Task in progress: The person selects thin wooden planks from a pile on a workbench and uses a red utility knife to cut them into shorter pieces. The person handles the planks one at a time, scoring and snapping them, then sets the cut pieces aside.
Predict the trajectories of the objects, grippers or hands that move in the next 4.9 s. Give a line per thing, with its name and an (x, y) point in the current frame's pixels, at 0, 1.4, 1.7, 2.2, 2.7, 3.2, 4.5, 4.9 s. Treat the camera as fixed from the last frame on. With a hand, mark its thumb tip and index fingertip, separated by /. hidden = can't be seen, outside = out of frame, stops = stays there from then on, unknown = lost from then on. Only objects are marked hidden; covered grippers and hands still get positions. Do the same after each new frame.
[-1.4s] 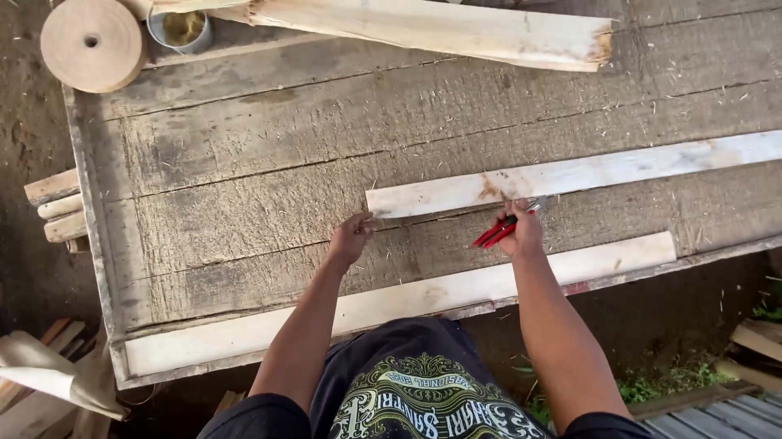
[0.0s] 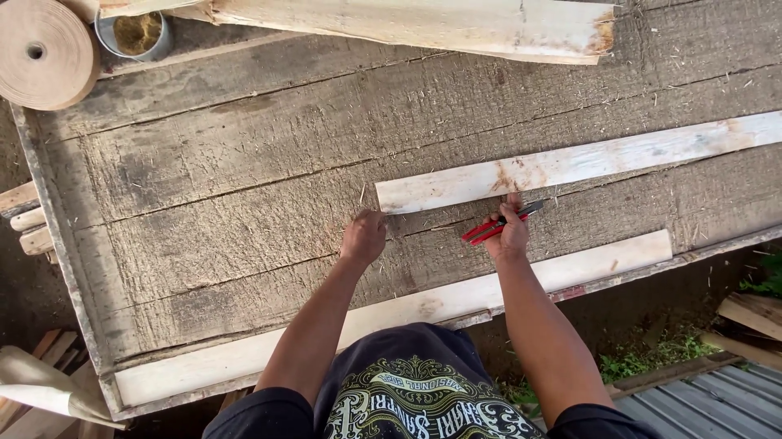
red utility knife: (499, 224) (409, 228) (409, 228) (409, 229) (413, 234) (397, 205) (381, 183) (380, 181)
long thin pale plank with brown stains: (586, 161) (568, 132) (566, 126) stops
left hand: (385, 228)/(384, 217) (380, 243)/(375, 214) (382, 245)/(375, 213) (374, 242)/(367, 213) (382, 242)/(379, 213) (377, 228)/(361, 195) (360, 195)/(355, 172) (358, 198)/(354, 170)
right hand: (501, 205)/(513, 197) (410, 244)/(403, 203) (406, 245)/(401, 204) (405, 245)/(401, 205) (394, 236)/(403, 235) (390, 218)/(398, 203) (373, 199)/(383, 186) (372, 199)/(384, 187)

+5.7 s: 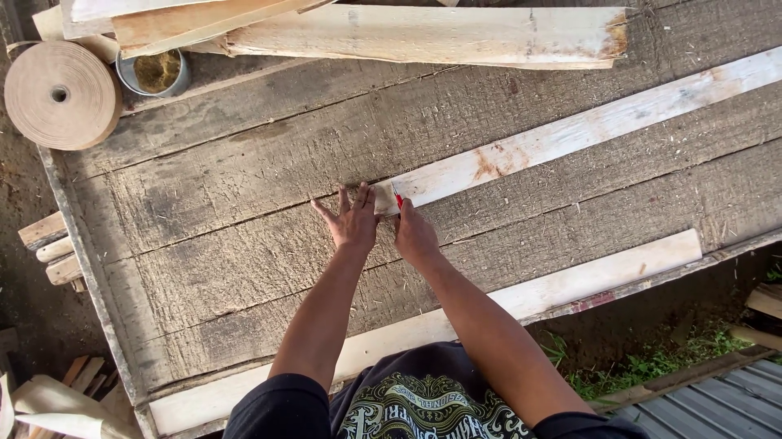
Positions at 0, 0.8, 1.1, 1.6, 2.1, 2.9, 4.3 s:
red utility knife: (400, 201) (405, 221) (408, 231) (404, 209) (399, 197) (398, 197) (407, 223)
right hand: (393, 220)/(402, 206) (400, 242)/(409, 225) (403, 251)/(412, 234) (403, 225)/(408, 211) (396, 214)/(403, 200) (391, 218)/(400, 210) (399, 241)/(407, 232)

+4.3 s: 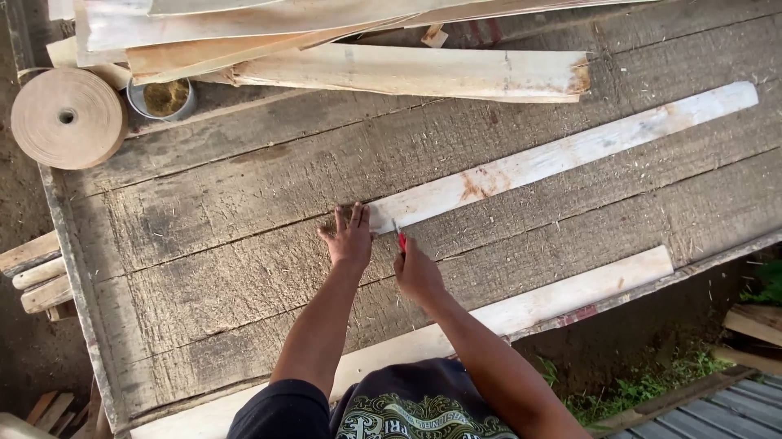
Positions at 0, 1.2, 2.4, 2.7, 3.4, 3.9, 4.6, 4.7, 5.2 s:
red utility knife: (402, 241) (392, 216) (399, 244) (401, 251) (393, 217) (392, 217) (394, 224) (393, 226) (399, 244)
right hand: (395, 258)/(402, 250) (387, 233)/(396, 229) (392, 263)/(401, 257) (393, 271)/(402, 264) (389, 234)/(397, 228) (389, 232)/(397, 226) (389, 240)/(396, 238) (389, 243)/(395, 242) (394, 263)/(401, 256)

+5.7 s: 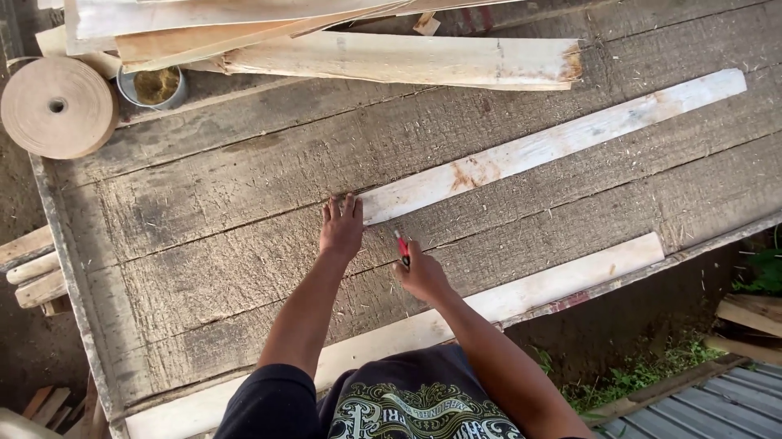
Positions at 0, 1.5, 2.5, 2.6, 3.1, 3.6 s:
red utility knife: (403, 249) (405, 209) (388, 233) (388, 232) (393, 243) (402, 262)
left hand: (363, 231)/(359, 202) (369, 238)/(351, 229) (371, 233)/(361, 210) stops
right hand: (394, 266)/(404, 256) (401, 221)/(405, 207) (388, 250)/(392, 228) (388, 249)/(393, 226) (392, 265)/(397, 239) (402, 283)/(405, 256)

